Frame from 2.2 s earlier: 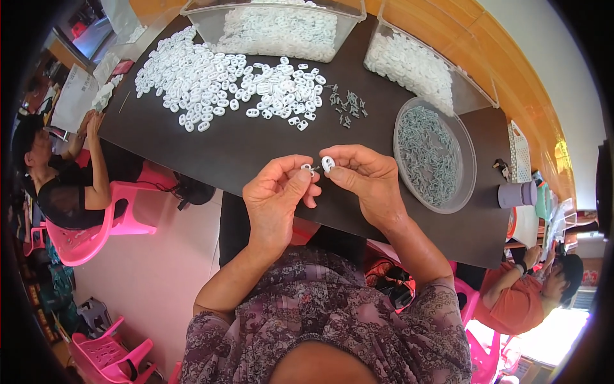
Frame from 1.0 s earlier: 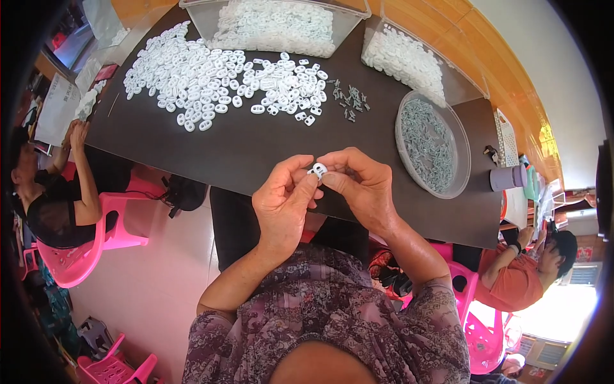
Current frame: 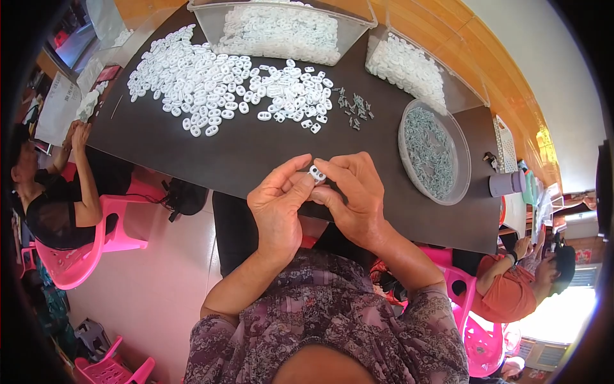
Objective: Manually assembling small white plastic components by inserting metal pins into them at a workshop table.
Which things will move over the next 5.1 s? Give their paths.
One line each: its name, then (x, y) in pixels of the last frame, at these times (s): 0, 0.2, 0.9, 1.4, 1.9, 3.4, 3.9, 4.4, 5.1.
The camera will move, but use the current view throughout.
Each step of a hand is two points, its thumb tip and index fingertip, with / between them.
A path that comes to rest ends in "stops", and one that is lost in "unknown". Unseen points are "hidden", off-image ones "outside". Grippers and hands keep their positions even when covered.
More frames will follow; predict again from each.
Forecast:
white plastic insert piece: (315, 178) (315, 179) (316, 183) (312, 184) (308, 184) (297, 183) (299, 185) (300, 188) (301, 191)
white oval two-hole plastic shell: (318, 175) (320, 175) (316, 176) (314, 178) (310, 178) (302, 178) (299, 177) (301, 179) (302, 185)
left hand: (308, 175)/(306, 156) (309, 178)/(311, 162) (307, 178)/(308, 161) (305, 180)/(307, 167) (301, 180)/(299, 165) (299, 185)/(296, 168) (294, 183)/(292, 164) (290, 183)/(294, 169) (293, 189)/(297, 172)
right hand: (322, 187)/(321, 163) (325, 185)/(325, 163) (322, 186)/(319, 164) (321, 187)/(320, 166) (321, 182)/(318, 171) (310, 185)/(307, 173) (307, 189)/(305, 169) stops

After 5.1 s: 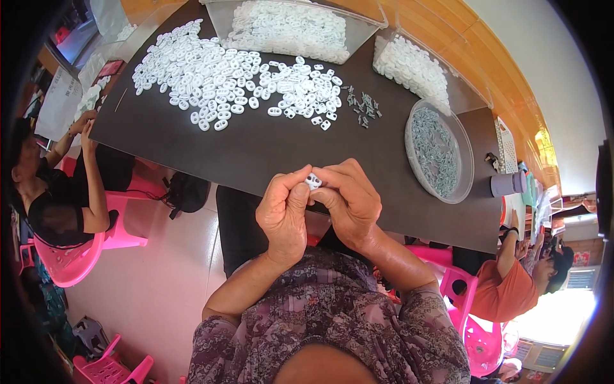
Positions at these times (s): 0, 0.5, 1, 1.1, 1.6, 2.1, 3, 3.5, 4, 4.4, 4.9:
white plastic insert piece: (313, 187) (316, 189) (322, 192) (324, 193) hidden hidden hidden hidden hidden hidden hidden
white oval two-hole plastic shell: (314, 180) (316, 182) (321, 185) (323, 186) (330, 196) (326, 199) (369, 139) hidden hidden hidden hidden
white plastic insert piece: (325, 125) (325, 125) (325, 125) (325, 125) (325, 125) (325, 125) (325, 125) (322, 134) (320, 144) (317, 152) (315, 156)
left hand: (305, 185)/(308, 168) (307, 188)/(310, 172) (311, 190)/(314, 174) (312, 193)/(316, 176) (320, 202)/(322, 183) (322, 205)/(318, 186) (306, 166)/(306, 153) (326, 134)/(326, 128) (318, 140)/(325, 133) (314, 155)/(315, 147) (312, 156)/(313, 152)
right hand: (317, 188)/(318, 169) (319, 194)/(322, 171) (322, 192)/(328, 176) (321, 196)/(329, 178) (327, 200)/(335, 186) (319, 201)/(332, 191) (377, 139)/(377, 136) (431, 39)/(430, 36) (381, 109)/(377, 105) (370, 128)/(370, 121) (360, 123)/(365, 125)

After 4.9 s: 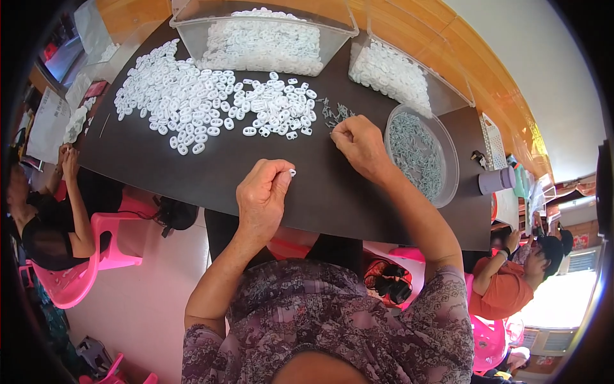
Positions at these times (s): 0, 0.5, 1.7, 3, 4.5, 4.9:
white plastic insert piece: (292, 173) (291, 172) (295, 168) (311, 162) hidden (291, 181)
small metal pin: hidden hidden (308, 156) hidden hidden (300, 182)
left hand: (288, 173)/(289, 169) (288, 171)/(288, 169) (295, 165)/(297, 160) (306, 155)/(307, 156) (293, 175)/(296, 173) (293, 180)/(295, 179)
right hand: (337, 135)/(342, 136) (334, 125)/(338, 126) (314, 158)/(313, 158) (319, 155)/(319, 141) (312, 179)/(312, 167) (307, 183)/(306, 172)

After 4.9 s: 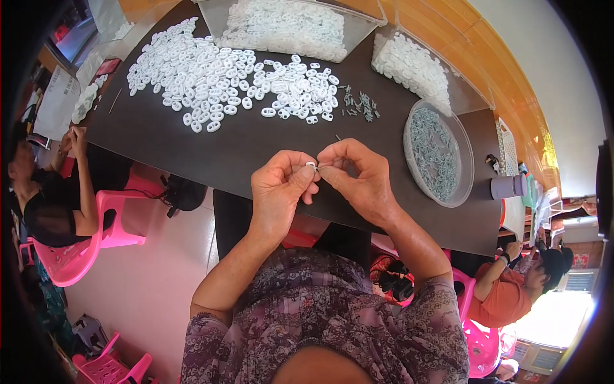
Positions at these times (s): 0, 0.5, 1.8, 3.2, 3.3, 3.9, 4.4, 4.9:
white plastic insert piece: (311, 166) (307, 168) (295, 167) (299, 171) (300, 171) (302, 173) stops
white oval two-hole plastic shell: hidden hidden hidden (320, 157) (320, 158) (315, 163) (307, 168) (306, 167)
small metal pin: (318, 168) (314, 170) (303, 168) (308, 170) (309, 170) (309, 170) hidden hidden
left hand: (312, 165)/(314, 164) (307, 168)/(311, 165) (293, 165)/(298, 164) (300, 172)/(302, 162) (300, 173)/(302, 163) (304, 173)/(304, 167) (303, 173)/(302, 162) (300, 171)/(299, 155)
right hand: (326, 170)/(325, 158) (319, 172)/(320, 163) (323, 155)/(321, 147) (327, 159)/(319, 150) (327, 159)/(319, 150) (323, 165)/(320, 154) (317, 172)/(313, 162) (312, 185)/(313, 164)

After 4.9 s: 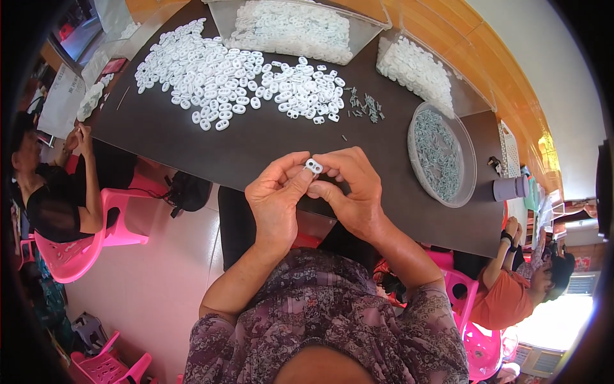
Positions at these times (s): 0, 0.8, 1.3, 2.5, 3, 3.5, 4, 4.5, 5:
white plastic insert piece: (310, 174) (313, 179) (313, 180) (310, 185) (310, 187) (311, 190) hidden hidden hidden
white oval two-hole plastic shell: (314, 166) (315, 172) (313, 173) (310, 178) (309, 180) (311, 183) (311, 189) stops
left hand: (307, 169)/(306, 154) (304, 172)/(306, 157) (304, 174)/(307, 163) (299, 182)/(303, 169) (300, 184)/(303, 166) (300, 189)/(303, 172) (300, 192)/(304, 177) (300, 192)/(303, 180) (303, 192)/(303, 182)
right hand: (319, 184)/(320, 162) (319, 183)/(320, 162) (319, 185)/(318, 162) (310, 188)/(313, 170) (308, 192)/(314, 169) (307, 193)/(316, 171) (309, 194)/(317, 177) stops

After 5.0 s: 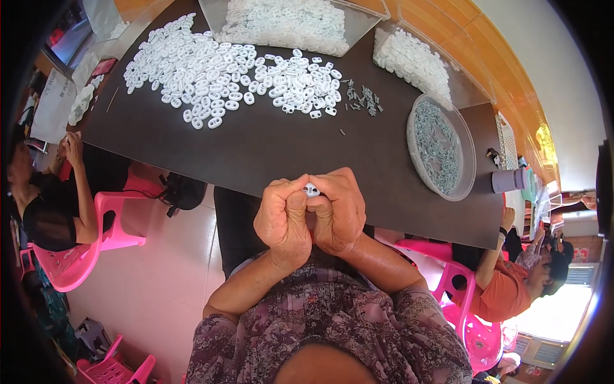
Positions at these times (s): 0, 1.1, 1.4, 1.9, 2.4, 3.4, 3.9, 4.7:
white plastic insert piece: (315, 114) (315, 114) (319, 123) (327, 137) (318, 151) (309, 164) (311, 164) (310, 173)
small metal pin: (342, 132) (342, 132) (342, 132) hidden hidden (341, 130) (319, 165) hidden
left hand: (302, 190)/(301, 180) (297, 124)/(303, 120) (311, 121)/(310, 120) (317, 136)/(313, 133) (313, 144)/(316, 151) (307, 161)/(309, 160) (308, 162)/(311, 158) (312, 174)/(311, 169)
right hand: (307, 193)/(316, 179) (423, 25)/(426, 22) (414, 25)/(416, 20) (336, 140)/(334, 134) (328, 150)/(325, 147) (348, 130)/(350, 130) (328, 168)/(329, 159) (321, 177)/(324, 169)

